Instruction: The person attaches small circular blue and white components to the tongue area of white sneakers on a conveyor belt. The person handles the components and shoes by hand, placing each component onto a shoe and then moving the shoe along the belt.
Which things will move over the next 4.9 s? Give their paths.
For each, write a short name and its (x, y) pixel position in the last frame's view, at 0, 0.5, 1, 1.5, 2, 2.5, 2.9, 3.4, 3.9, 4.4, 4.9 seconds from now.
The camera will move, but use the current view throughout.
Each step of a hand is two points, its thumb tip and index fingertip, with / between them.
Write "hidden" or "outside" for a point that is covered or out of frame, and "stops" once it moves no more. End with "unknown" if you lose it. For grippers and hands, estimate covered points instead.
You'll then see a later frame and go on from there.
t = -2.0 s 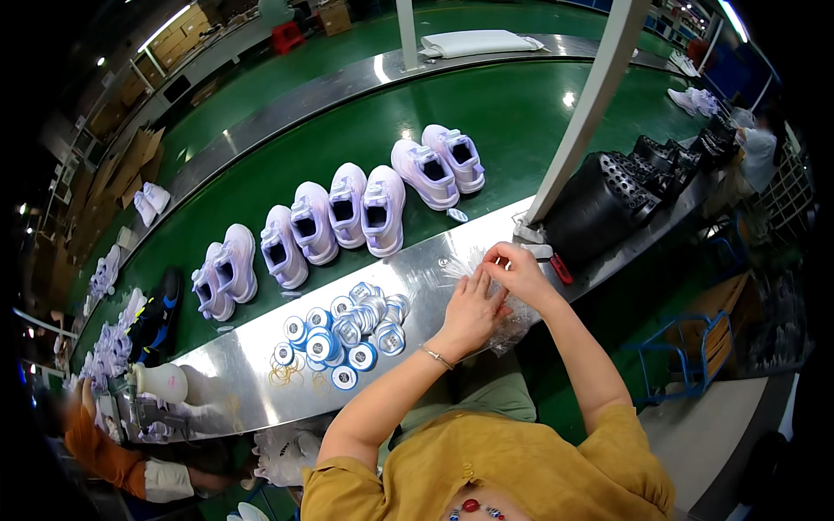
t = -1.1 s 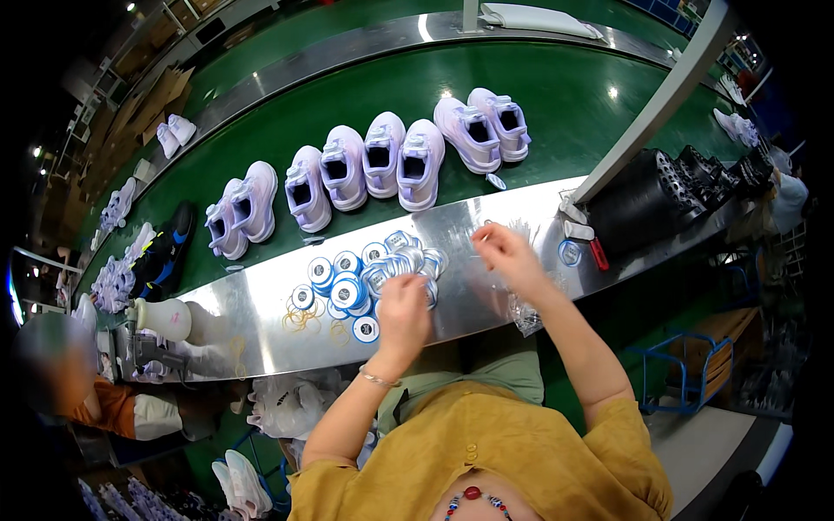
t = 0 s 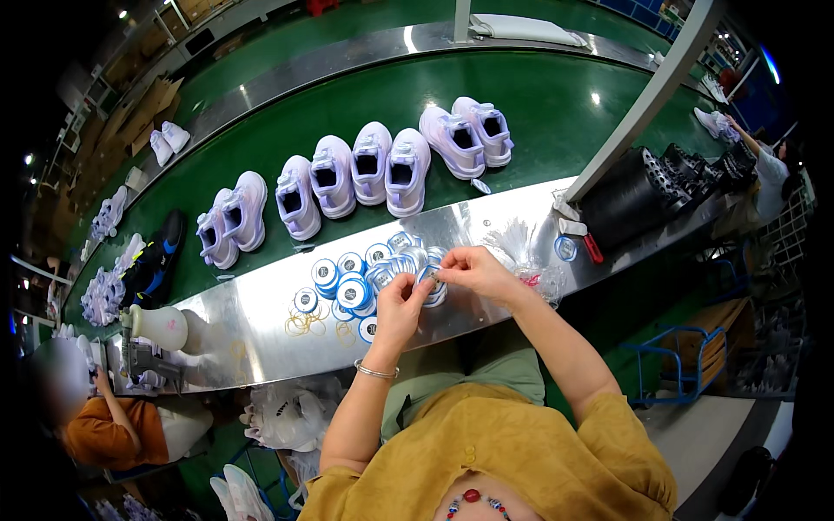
clear plastic loop fastener: (433, 275) (456, 257) (447, 257) (443, 259) (440, 283) (408, 291) (413, 272) (401, 249) (396, 240) (378, 237) (355, 186)
round silver and blue tag: (425, 280) (416, 263) (435, 269) (438, 269) (440, 297) (413, 287) (416, 279) (417, 268) (400, 245) (385, 226) (373, 210)
round blue and white tag: (352, 293) (352, 293) (352, 293) (352, 293) (352, 293) (352, 293) (378, 254) (387, 242) (405, 238) (399, 234) (381, 200)
left hand: (431, 280)/(426, 290) (427, 269)/(417, 256) (433, 264)/(439, 263) (440, 268)/(442, 261) (433, 284)/(437, 285) (406, 290)/(399, 287) (373, 260)/(359, 264) (375, 253)/(371, 249) (387, 248)/(388, 247) (375, 243)/(378, 237) (349, 169)/(340, 153)
right hand: (438, 274)/(440, 274) (460, 259)/(462, 263) (455, 261)/(459, 258) (448, 262)/(452, 259) (449, 288)/(447, 285) (417, 296)/(421, 297) (417, 273)/(424, 278) (408, 252)/(413, 256) (404, 242)/(407, 245) (389, 245)/(386, 238) (365, 190)/(363, 195)

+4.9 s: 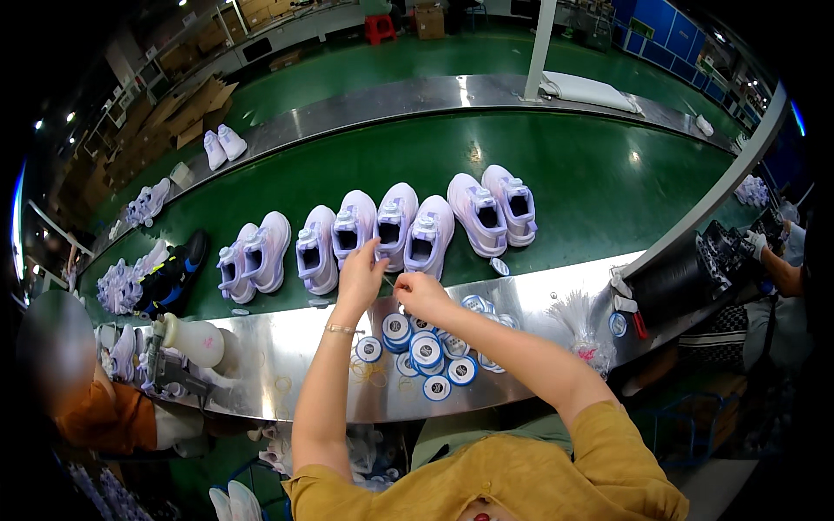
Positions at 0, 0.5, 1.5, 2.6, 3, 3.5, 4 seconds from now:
white and lilac sneaker: (395, 224) (399, 235) (391, 244) stops
white and lilac sneaker: (429, 236) (443, 225) (436, 236) stops
clear plastic loop fastener: (390, 281) (430, 263) (400, 251) (386, 256) (383, 268) (390, 277) (411, 282)
round silver and blue tag: (404, 309) hidden hidden hidden hidden hidden (419, 289)
round blue and white tag: (407, 313) hidden hidden hidden hidden hidden (421, 284)
left hand: (385, 262)/(378, 243) (410, 268)/(400, 265) (386, 256)/(390, 254) (383, 265)/(383, 248) (392, 274)/(384, 249) (396, 280)/(388, 258) (359, 311)/(357, 307)
right hand: (398, 288)/(397, 291) (444, 269)/(444, 271) (423, 251)/(418, 245) (394, 256)/(394, 256) (393, 271)/(393, 270) (399, 278)/(402, 277) (574, 256)/(574, 255)

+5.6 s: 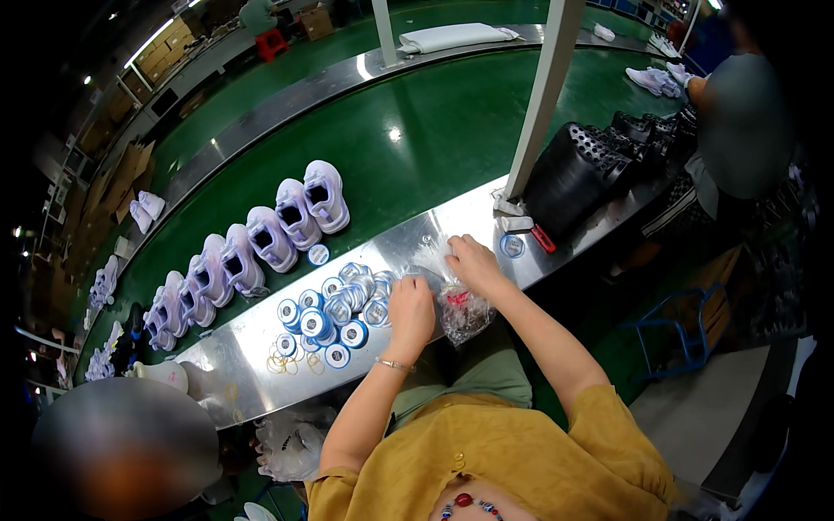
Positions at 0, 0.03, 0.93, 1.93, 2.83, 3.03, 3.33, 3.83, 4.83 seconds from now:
clear plastic loop fastener: (446, 250) (447, 251) (453, 310) (447, 282) (450, 278) (454, 281) (453, 284) (440, 313) (419, 334)
round silver and blue tag: hidden hidden hidden (412, 304) (440, 289) (446, 291) (447, 292) (450, 328) (429, 339)
round blue and white tag: (313, 322) (313, 322) (313, 322) (313, 322) (313, 322) (313, 322) (313, 322) (313, 322) (353, 308)
left hand: (429, 294)/(424, 287) (429, 292)/(424, 286) (454, 333)/(452, 330) (415, 310)/(405, 294) (441, 289)/(436, 282) (449, 292)/(444, 288) (447, 296)/(449, 292) (440, 318)/(439, 318) (351, 309)/(339, 309)
right hand: (448, 258)/(452, 247) (449, 259)/(452, 248) (445, 287)/(441, 294) (453, 290)/(451, 286) (457, 281)/(462, 280) (459, 281)/(465, 282) (460, 285)/(462, 284) (450, 318)/(447, 313) (426, 337)/(430, 337)

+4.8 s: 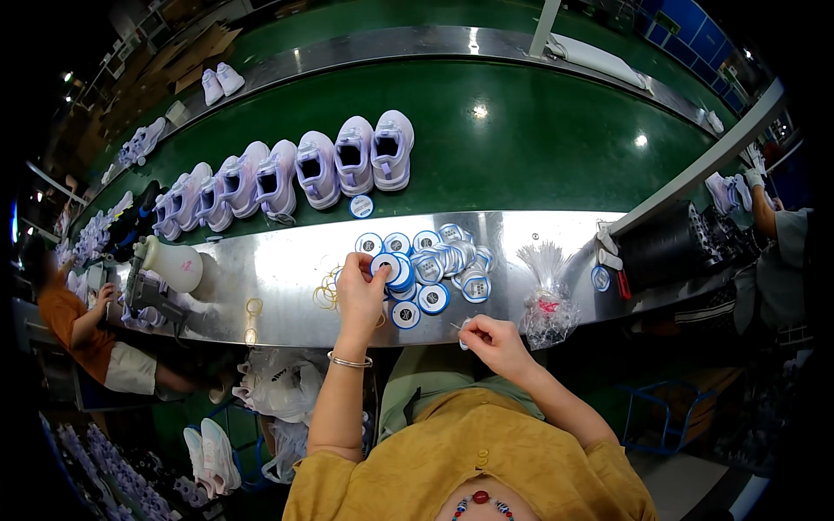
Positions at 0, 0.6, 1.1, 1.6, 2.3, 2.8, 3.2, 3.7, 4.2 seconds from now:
clear plastic loop fastener: (456, 328) (449, 289) (453, 292) (460, 308) (558, 283) hidden hidden hidden hidden
round silver and blue tag: (465, 337) (465, 308) (467, 308) (469, 308) hidden hidden hidden hidden hidden
round blue and white tag: (386, 268) (434, 285) (448, 297) (474, 310) hidden hidden hidden hidden hidden
left hand: (387, 269)/(373, 263) (429, 287)/(426, 283) (445, 300)/(444, 292) (453, 305)/(453, 306) (440, 292)/(437, 281) (368, 396)/(367, 395) (437, 503)/(437, 505) (370, 364)/(363, 359) (375, 339)/(370, 330)
right hand: (463, 334)/(465, 335) (453, 296)/(456, 301) (461, 296)/(466, 302) (469, 321)/(472, 318) (559, 280)/(561, 287) (534, 274)/(544, 274) (529, 274)/(540, 259) (429, 326)/(431, 327) (432, 330)/(436, 334)

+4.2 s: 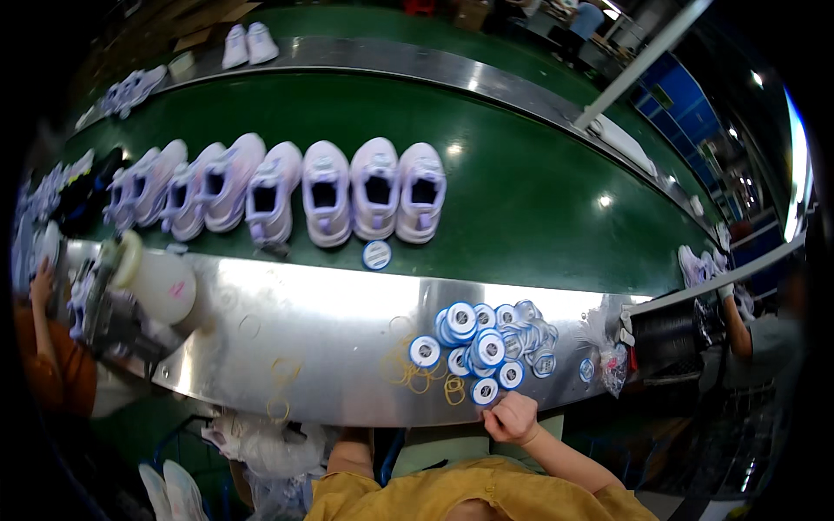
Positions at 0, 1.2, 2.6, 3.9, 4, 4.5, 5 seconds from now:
bunch of silver and blue tags: (526, 337) (526, 337) (545, 340) (550, 333) (554, 335) (600, 340) (602, 342)
left hand: (370, 389)/(364, 379) (367, 389)/(361, 382) (473, 413)/(477, 407) (495, 360)/(498, 339) (496, 360)/(499, 340) (541, 351)/(548, 322) (537, 337)/(545, 312)
right hand: (489, 409)/(496, 415) (483, 407)/(493, 415) (514, 342)/(518, 322) (507, 333)/(500, 320) (511, 333)/(506, 319) (549, 337)/(549, 322) (552, 337)/(553, 326)

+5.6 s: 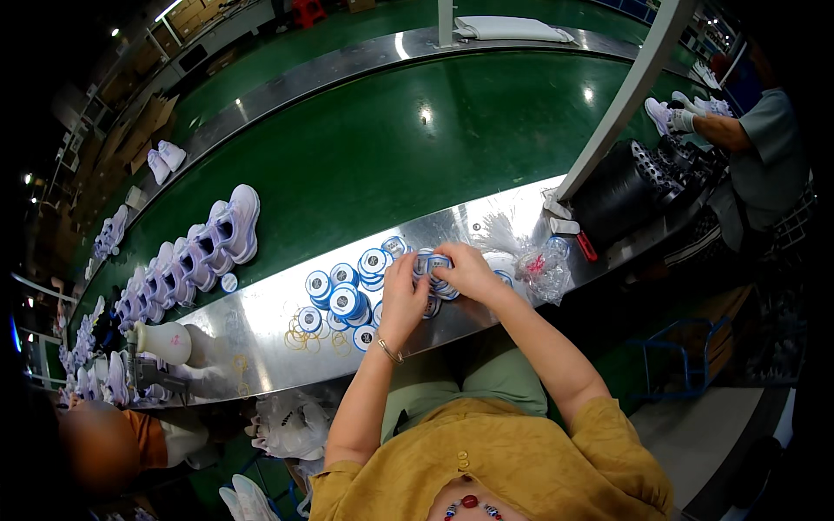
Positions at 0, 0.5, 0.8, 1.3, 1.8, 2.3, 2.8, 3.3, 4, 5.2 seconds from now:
bunch of silver and blue tags: (431, 267) (435, 269) (433, 267) (407, 266) (407, 266) (407, 266) (420, 262) (425, 261) (439, 254) (465, 255)
stack of blue and white tags: (374, 263) (374, 263) (374, 263) (388, 262) (390, 279) (402, 288) stops
left hand: (423, 279)/(413, 251) (444, 295)/(421, 252) (444, 292)/(427, 249) (390, 289)/(377, 270) (358, 307)/(348, 294) (365, 320)/(355, 308) (418, 313)/(412, 298) (417, 311)/(411, 295) (448, 291)/(438, 265) (434, 314)/(417, 300)
right hand: (436, 271)/(436, 254) (435, 275)/(440, 261) (445, 264)/(440, 245) (413, 259)/(401, 245) (397, 287)/(385, 279) (405, 280)/(399, 275) (421, 255)/(420, 232) (423, 255)/(422, 230) (448, 237)/(440, 224) (451, 280)/(447, 273)

